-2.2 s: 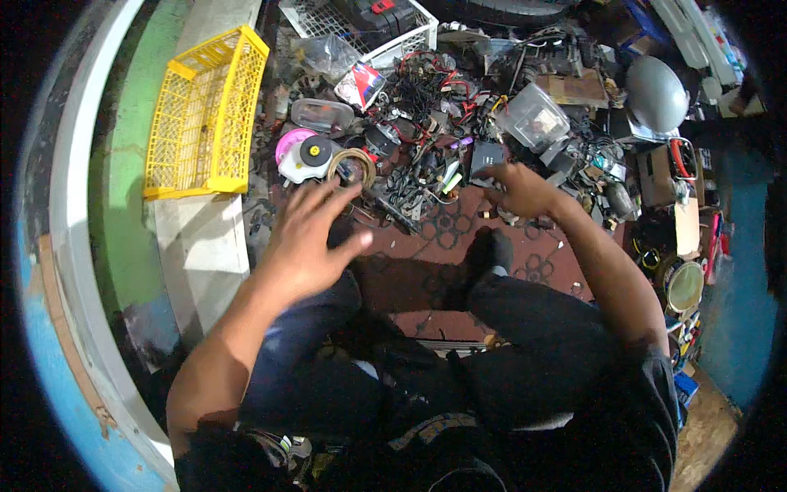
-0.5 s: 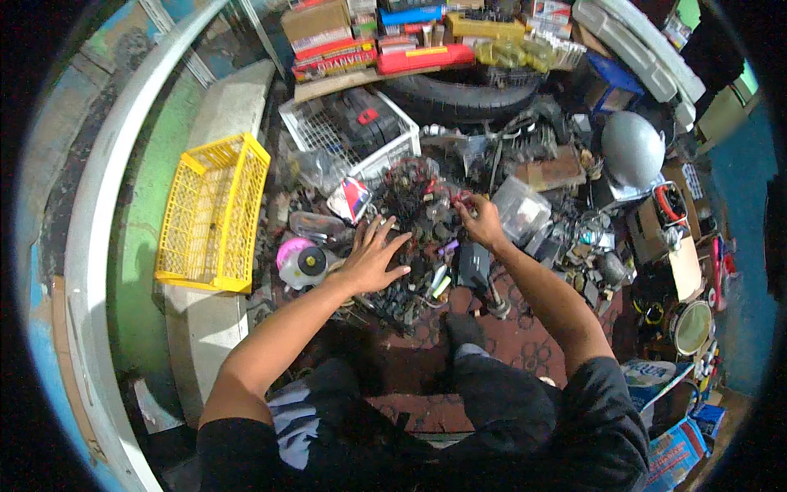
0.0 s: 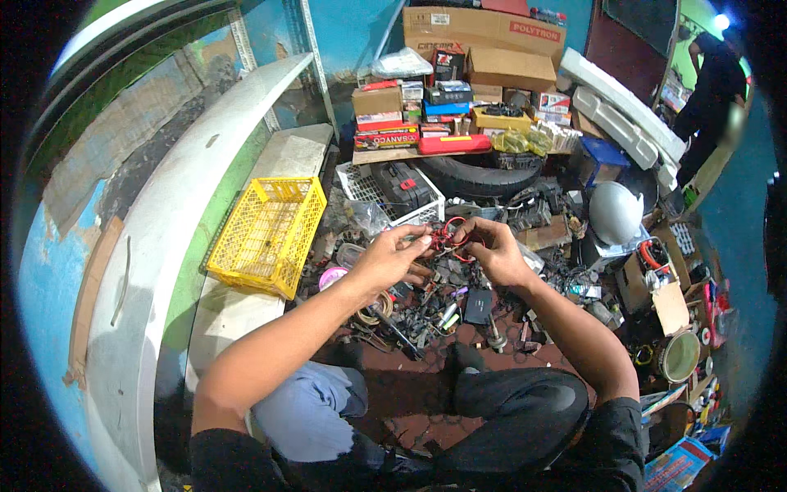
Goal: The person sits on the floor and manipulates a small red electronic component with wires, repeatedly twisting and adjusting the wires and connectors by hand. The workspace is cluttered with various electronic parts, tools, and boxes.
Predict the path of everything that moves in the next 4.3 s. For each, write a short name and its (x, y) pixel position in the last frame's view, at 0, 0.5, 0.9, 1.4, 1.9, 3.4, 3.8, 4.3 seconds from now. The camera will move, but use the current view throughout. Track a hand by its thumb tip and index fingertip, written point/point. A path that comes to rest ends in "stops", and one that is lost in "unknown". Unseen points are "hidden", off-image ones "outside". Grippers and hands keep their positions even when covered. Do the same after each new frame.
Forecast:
small red wire bundle with connectors: (446, 237) (410, 232) (377, 231) (378, 243) (356, 229) (391, 251) (390, 252) (393, 260)
left hand: (429, 242)/(431, 235) (408, 214)/(414, 204) (395, 216)/(399, 202) (391, 232)/(395, 222) (368, 227)/(371, 221) (388, 248)/(387, 236) (389, 249)/(388, 235) (398, 254)/(400, 239)
right hand: (471, 249)/(459, 241) (493, 269)/(480, 261) (488, 238)/(481, 229) (420, 241)/(424, 241) (452, 205)/(436, 220) (429, 225)/(415, 234) (421, 241)/(414, 242) (413, 251)/(403, 250)

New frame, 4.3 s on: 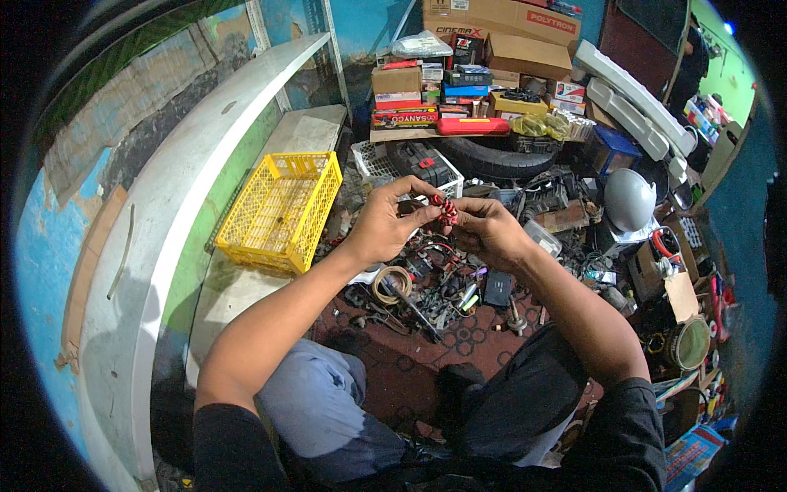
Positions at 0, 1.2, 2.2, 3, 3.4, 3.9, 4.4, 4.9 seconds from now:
small red wire bundle with connectors: (445, 210) (432, 212) (420, 196) (431, 212) (429, 202) (439, 194) (425, 205) (405, 202)
left hand: (440, 214)/(441, 198) (426, 213)/(425, 200) (413, 200)/(412, 191) (432, 217)/(431, 207) (422, 205)/(421, 197) (435, 201)/(437, 192) (423, 209)/(425, 202) (399, 199)/(398, 191)
right hand: (452, 213)/(441, 213) (441, 244)/(441, 212) (500, 169)/(485, 187) (448, 216)/(449, 206) (450, 213)/(452, 204) (473, 181)/(466, 203) (475, 184)/(460, 215) (492, 177)/(459, 186)

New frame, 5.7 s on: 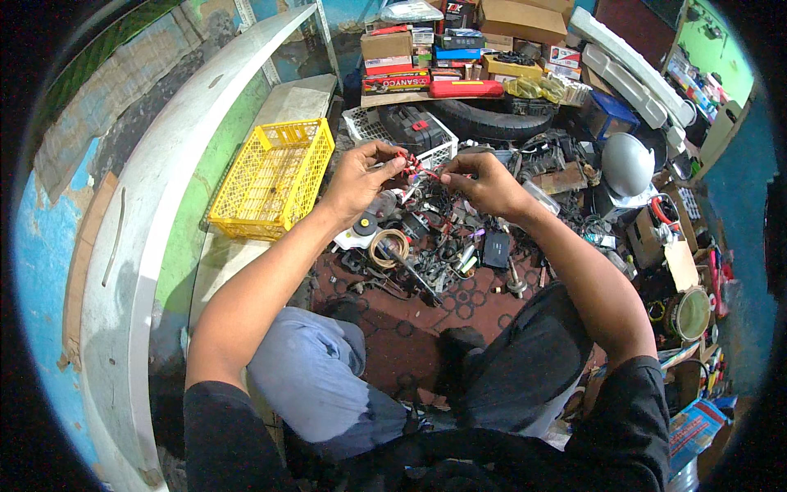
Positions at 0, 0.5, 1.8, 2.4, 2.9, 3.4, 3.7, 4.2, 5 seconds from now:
small red wire bundle with connectors: (413, 165) (424, 167) (425, 168) (413, 158) (405, 150) (395, 144) (404, 148) (421, 165) (434, 169)
left hand: (401, 161)/(404, 156) (416, 163)/(424, 159) (420, 172)/(423, 164) (405, 155)/(405, 146) (396, 149)/(396, 143) (382, 139)/(382, 137) (398, 144)/(398, 141) (411, 156)/(413, 153) (425, 163)/(425, 157)
right hand: (444, 182)/(443, 182) (432, 180)/(433, 184) (428, 182)/(441, 188) (470, 151)/(442, 162) (516, 122)/(511, 147) (534, 116)/(529, 152) (471, 185)/(473, 187) (446, 164)/(440, 165) (440, 174)/(434, 179)

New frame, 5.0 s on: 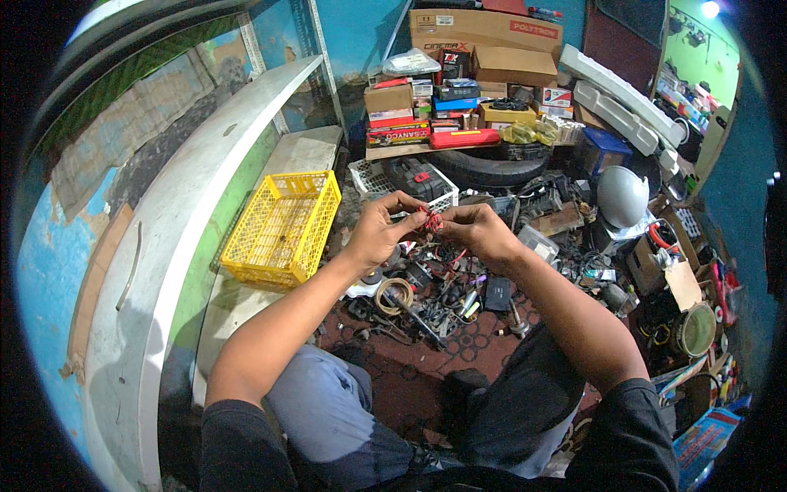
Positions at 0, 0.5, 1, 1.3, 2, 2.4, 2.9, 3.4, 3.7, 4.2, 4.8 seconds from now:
small red wire bundle with connectors: (433, 221) (428, 223) (437, 224) (428, 225) (428, 236) (424, 236) (420, 239) (430, 227) (436, 225) (433, 240) (438, 239)
left hand: (424, 217)/(425, 211) (421, 217)/(421, 211) (429, 223)/(429, 216) (422, 224)/(424, 219) (420, 229)/(421, 229) (418, 226)/(423, 229) (418, 226)/(423, 225) (425, 218)/(427, 218) (433, 220)/(432, 219) stops
right hand: (439, 226)/(433, 230) (440, 222)/(434, 223) (443, 222)/(433, 224) (440, 218)/(435, 213) (441, 235)/(437, 224) (440, 232)/(439, 223) (425, 247)/(431, 236) (437, 200)/(438, 210) (440, 205)/(439, 209) (434, 239)/(440, 235) (447, 242)/(456, 245)

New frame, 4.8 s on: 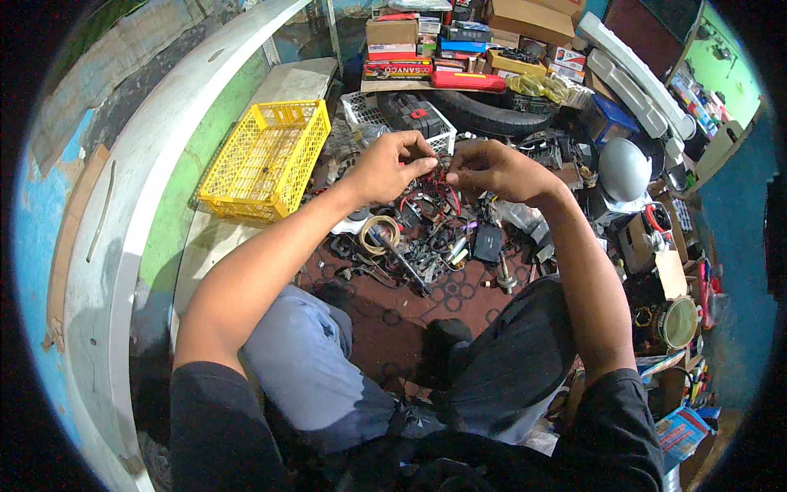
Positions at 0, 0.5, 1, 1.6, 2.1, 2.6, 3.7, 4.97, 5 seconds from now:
small red wire bundle with connectors: (439, 176) (432, 168) (433, 157) (431, 148) (412, 143) (409, 141) (413, 141) (421, 148) (420, 148)
left hand: (432, 162)/(430, 159) (423, 153)/(421, 151) (420, 154)/(420, 152) (422, 145)/(419, 141) (404, 133)/(402, 128) (401, 136)/(404, 127) (407, 136)/(413, 126) (418, 146)/(423, 140) (418, 149)/(423, 142)
right hand: (450, 179)/(458, 185) (497, 137)/(470, 167) (525, 100)/(499, 117) (531, 107)/(525, 120) (506, 119)/(512, 142) (499, 122)/(494, 152) (462, 147)/(461, 146) (436, 153)/(432, 139) (434, 157)/(433, 138)

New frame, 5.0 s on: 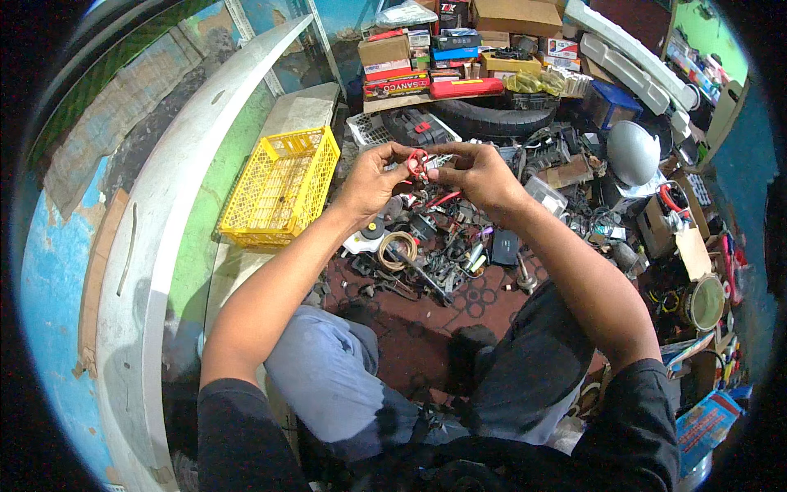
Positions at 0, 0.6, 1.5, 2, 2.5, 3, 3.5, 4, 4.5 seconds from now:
left hand: (416, 165)/(421, 158) (423, 176)/(425, 171) (419, 173)/(422, 168) (415, 167)/(419, 164) (405, 162)/(412, 158) (405, 160)/(409, 151) (401, 160)/(411, 149) (400, 152)/(411, 144) (408, 150)/(420, 144)
right hand: (431, 171)/(429, 152) (430, 171)/(435, 167) (435, 191)/(442, 191) (480, 137)/(463, 162) (553, 84)/(544, 107) (467, 180)/(461, 164) (457, 178)/(452, 163) (456, 159)/(456, 163) (442, 166)/(442, 169)

